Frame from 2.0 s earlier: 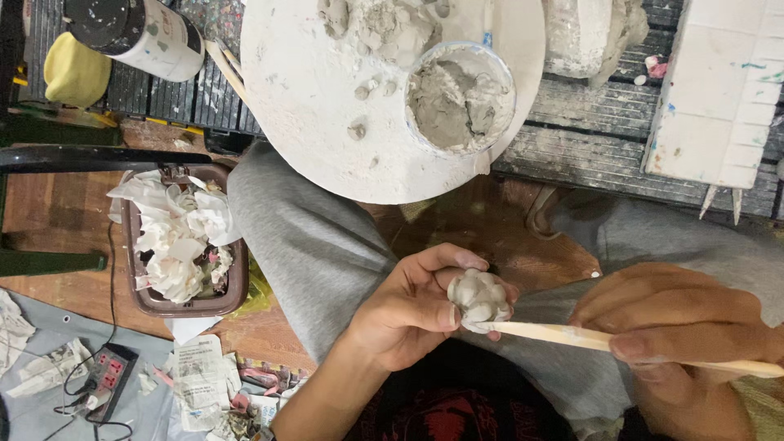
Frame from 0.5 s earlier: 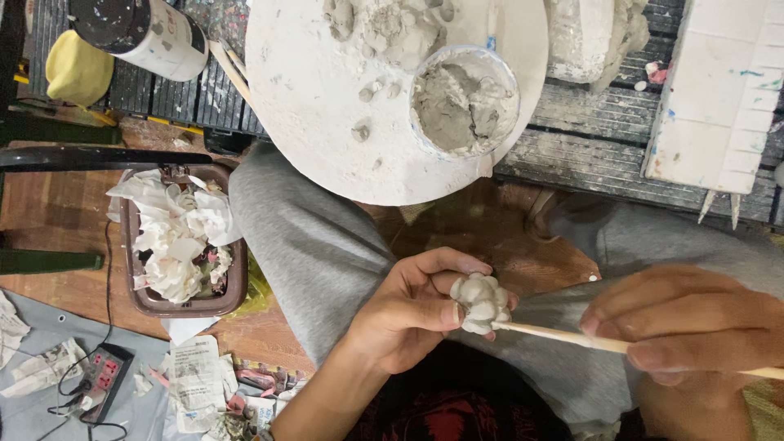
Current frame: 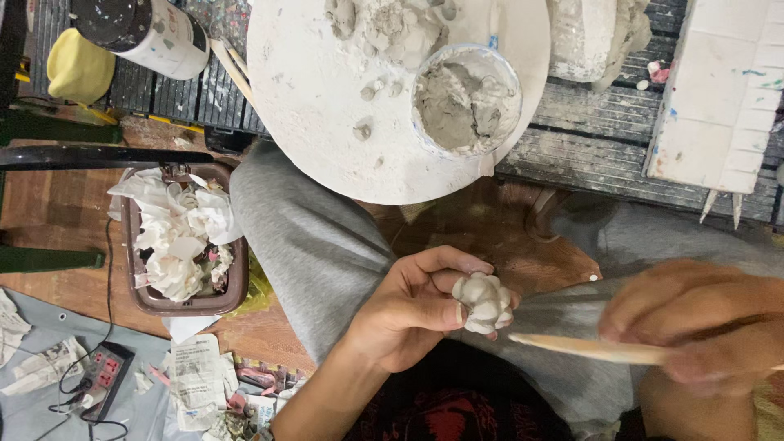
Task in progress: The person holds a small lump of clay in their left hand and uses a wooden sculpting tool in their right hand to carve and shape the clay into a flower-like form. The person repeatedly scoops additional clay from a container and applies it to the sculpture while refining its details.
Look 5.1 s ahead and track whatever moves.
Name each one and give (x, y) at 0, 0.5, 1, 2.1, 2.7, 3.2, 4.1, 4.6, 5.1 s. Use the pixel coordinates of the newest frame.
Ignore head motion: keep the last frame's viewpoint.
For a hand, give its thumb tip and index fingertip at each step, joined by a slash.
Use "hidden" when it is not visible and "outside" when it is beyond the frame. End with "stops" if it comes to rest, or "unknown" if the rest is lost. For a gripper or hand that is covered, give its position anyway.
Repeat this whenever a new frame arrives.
wooden sculpting knife: (649, 355) (642, 333) (656, 337) (645, 306) (656, 316) (662, 316) (657, 329) (635, 326) (652, 305)
left hand: (458, 310)/(484, 265) (471, 329)/(487, 271) (471, 325)/(487, 270) (470, 344)/(488, 280) (478, 337)/(487, 275) (470, 331)/(477, 268) (467, 337)/(483, 280) (474, 333)/(481, 269) (490, 333)/(490, 259)
right hand: (710, 374)/(673, 360) (734, 338)/(635, 336) (740, 359)/(647, 337) (667, 323)/(657, 315) (662, 340)/(631, 306) (686, 328)/(667, 311) (689, 355)/(661, 332) (659, 347)/(636, 324) (657, 309)/(635, 295)

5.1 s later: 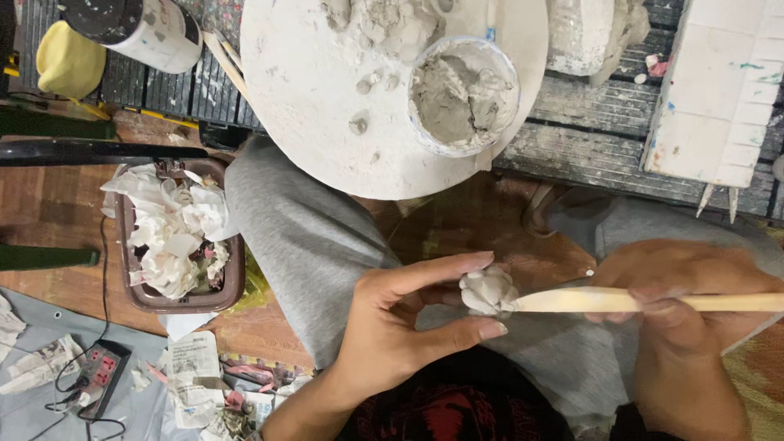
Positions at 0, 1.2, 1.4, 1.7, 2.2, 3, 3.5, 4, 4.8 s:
small grey clay flower: (489, 292) (433, 253) (430, 250) (420, 245) (429, 255) (444, 269) (447, 275) (448, 277) (458, 284)
wooden sculpting knife: (649, 301) (554, 109) (559, 101) (628, 102) (620, 258) (594, 237) (568, 242) (572, 237) (621, 280)
left hand: (487, 331)/(486, 257) (434, 280)/(427, 229) (428, 274)/(424, 226) (418, 273)/(413, 216) (426, 288)/(418, 223) (443, 306)/(436, 236) (452, 313)/(436, 249) (453, 315)/(440, 250) (453, 315)/(449, 252)
right hand: (654, 306)/(631, 292) (531, 91)/(527, 79) (540, 86)/(531, 75) (642, 89)/(625, 91) (673, 246)/(623, 245) (607, 205)/(588, 231) (576, 203)/(560, 230) (575, 198)/(561, 224) (636, 244)/(615, 264)

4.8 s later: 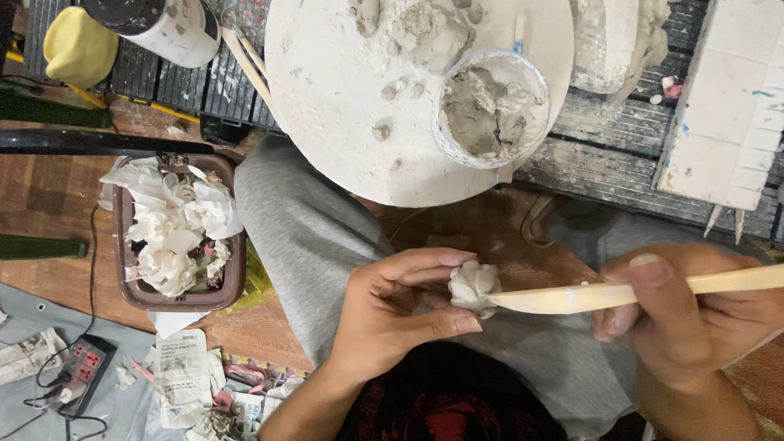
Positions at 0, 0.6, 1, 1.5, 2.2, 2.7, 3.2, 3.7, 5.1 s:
small grey clay flower: (474, 288) (475, 281) (476, 292) (480, 303) (479, 306) (481, 298) stops
wooden sculpting knife: (637, 292) (637, 328) (644, 312) (649, 321) (638, 347) (643, 324) (644, 334) (642, 329) (646, 323)
left hand: (468, 319)/(466, 256) (472, 320)/(465, 253) (464, 314)/(473, 254) (468, 321)/(481, 263) (466, 328)/(481, 268) (472, 331)/(476, 263) (477, 332)/(482, 267) (473, 336)/(477, 270) (476, 325)/(475, 261)
right hand: (654, 257)/(632, 275) (660, 297)/(633, 307) (680, 300)/(641, 290) (691, 327)/(656, 304) (669, 376)/(621, 331) (697, 338)/(636, 309) (674, 319)/(641, 310) (672, 320)/(636, 307) (690, 309)/(647, 306)

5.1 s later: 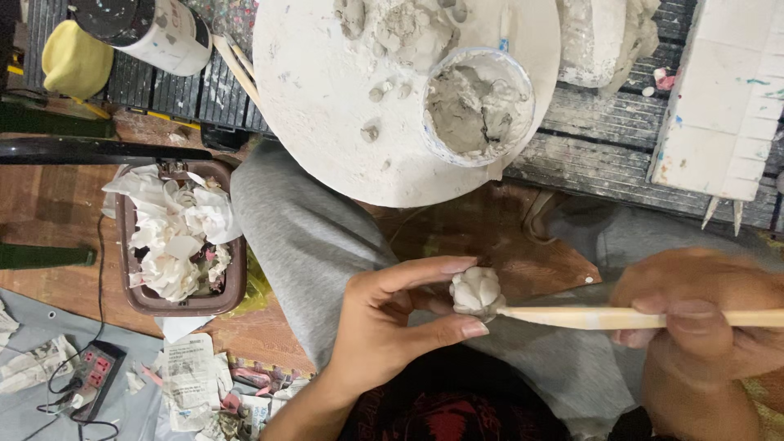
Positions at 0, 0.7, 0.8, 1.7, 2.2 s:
small grey clay flower: (477, 293) (481, 311) (482, 313) (488, 314) (489, 312)
wooden sculpting knife: (643, 318) (633, 279) (649, 268) (662, 302) (644, 277)
left hand: (472, 323)/(469, 259) (469, 334)/(481, 273) (463, 329)/(485, 276) (473, 338)/(488, 278) (477, 343)/(488, 277)
right hand: (687, 304)/(645, 301) (659, 245)/(624, 263) (672, 241)/(636, 260) (684, 266)/(657, 285) (637, 240)/(625, 268)

